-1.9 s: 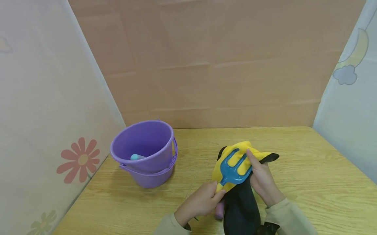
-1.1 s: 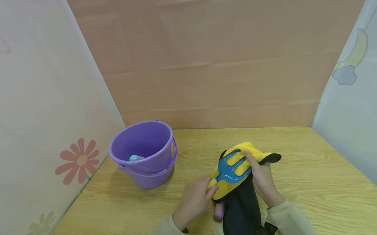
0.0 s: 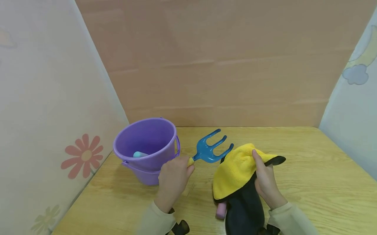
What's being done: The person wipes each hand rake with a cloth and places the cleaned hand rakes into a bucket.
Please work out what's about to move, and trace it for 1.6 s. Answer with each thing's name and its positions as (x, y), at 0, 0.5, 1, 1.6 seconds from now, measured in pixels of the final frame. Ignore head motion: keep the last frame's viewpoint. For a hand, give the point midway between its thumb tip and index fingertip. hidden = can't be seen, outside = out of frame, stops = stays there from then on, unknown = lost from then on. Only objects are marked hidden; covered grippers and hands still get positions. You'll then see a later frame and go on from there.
blue hand rake with yellow handle: (198, 157) (159, 139) (148, 138) hidden
left hand: (190, 169) (154, 154) (142, 154) unknown

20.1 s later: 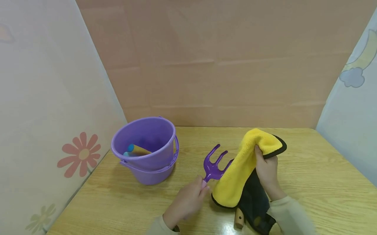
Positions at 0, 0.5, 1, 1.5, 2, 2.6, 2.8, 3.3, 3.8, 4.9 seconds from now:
purple hand rake with pink handle: (207, 179) (207, 174) (215, 178) (216, 181) (217, 183) (215, 184) (215, 183) (212, 178) (214, 178) (215, 184)
yellow and black cloth: (244, 173) (240, 178) (230, 185) (230, 187) (231, 188) (240, 179) (240, 178) (240, 176) (231, 185) (234, 186)
left hand: (210, 191) (211, 185) (219, 189) (221, 192) (222, 195) (220, 196) (219, 196) (215, 190) (218, 189) (221, 196)
right hand: (260, 147) (254, 147) (243, 155) (248, 150) (248, 149) (247, 150) (251, 148) (258, 148) (244, 157) (246, 151)

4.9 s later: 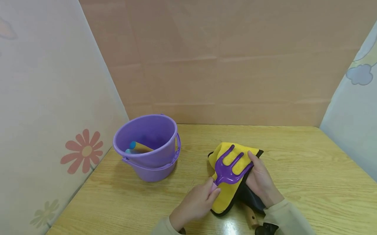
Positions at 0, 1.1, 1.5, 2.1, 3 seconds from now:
purple hand rake with pink handle: (217, 182) (211, 174) (218, 175) (219, 181) (209, 183)
yellow and black cloth: (235, 184) (238, 175) (232, 183) (233, 185) (239, 174)
left hand: (222, 194) (215, 186) (222, 185) (223, 192) (213, 195)

